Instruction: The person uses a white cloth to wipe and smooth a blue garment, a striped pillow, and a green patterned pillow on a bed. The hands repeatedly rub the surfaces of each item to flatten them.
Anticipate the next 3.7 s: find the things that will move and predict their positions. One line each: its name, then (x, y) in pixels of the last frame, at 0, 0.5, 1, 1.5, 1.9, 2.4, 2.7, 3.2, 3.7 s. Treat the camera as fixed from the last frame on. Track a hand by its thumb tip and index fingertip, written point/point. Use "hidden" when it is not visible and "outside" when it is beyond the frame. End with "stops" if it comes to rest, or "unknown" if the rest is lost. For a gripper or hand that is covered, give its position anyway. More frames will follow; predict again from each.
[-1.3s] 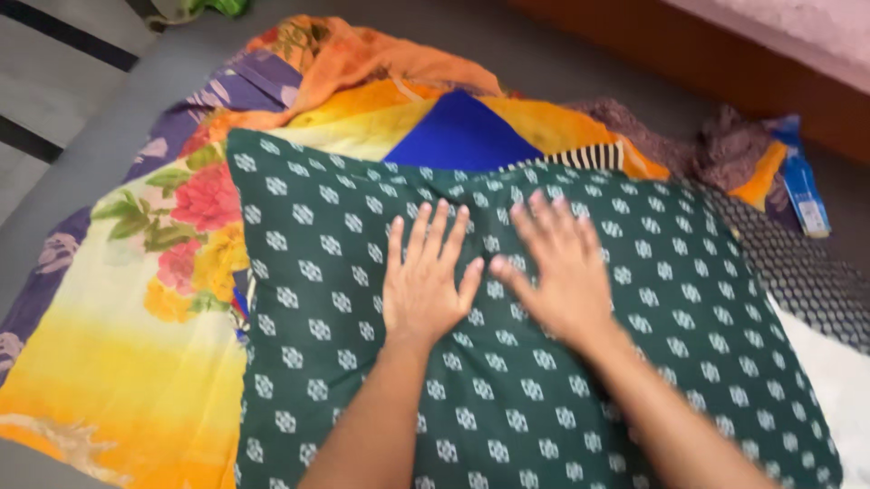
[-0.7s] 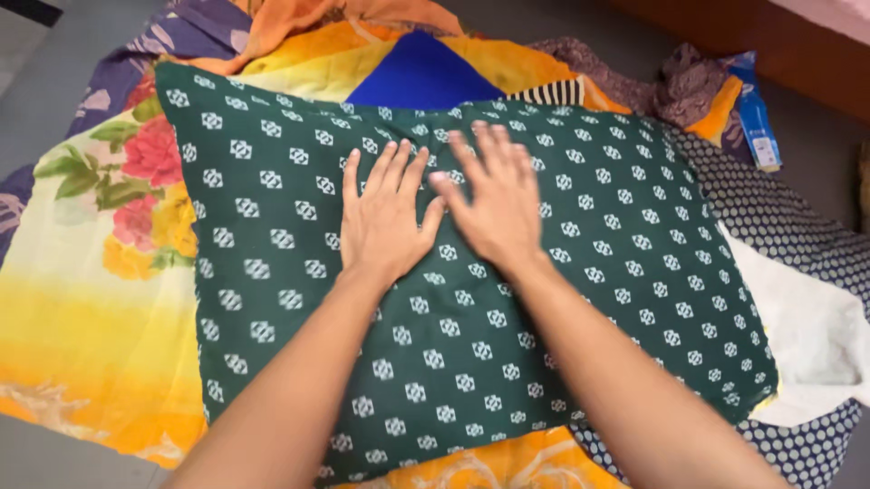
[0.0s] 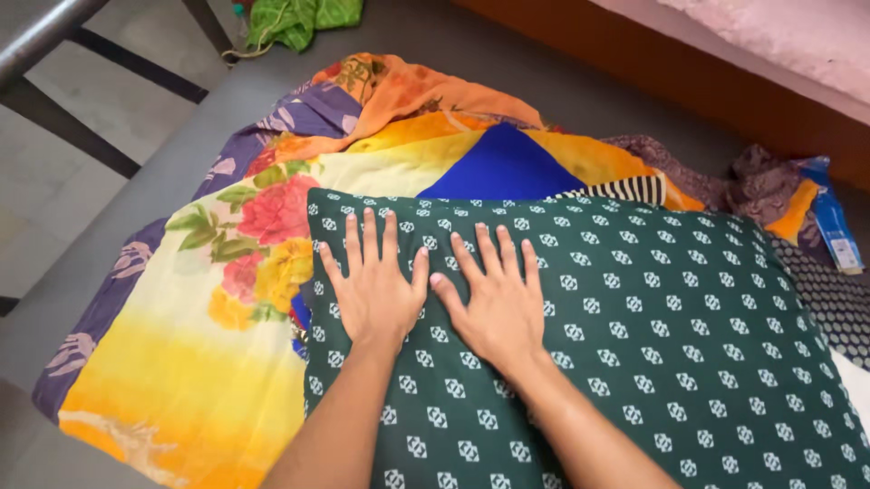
white cloth: (856, 394) (856, 394) (856, 394) (856, 394) (856, 394) outside outside outside hidden
left hand: (423, 248)/(387, 207) (423, 246)/(389, 206) (493, 235)/(447, 199) (648, 291)/(656, 237) (643, 292)/(654, 240) (644, 285)/(653, 232) (655, 278)/(653, 224) (532, 213)/(521, 192) (479, 265)/(461, 213)
right hand: (439, 274)/(462, 228) (501, 234)/(531, 207) (635, 243)/(665, 213) (675, 232)/(703, 215) (713, 302)/(747, 284) (821, 367)/(845, 348) outside (626, 299)/(713, 243) (581, 268)/(603, 222)

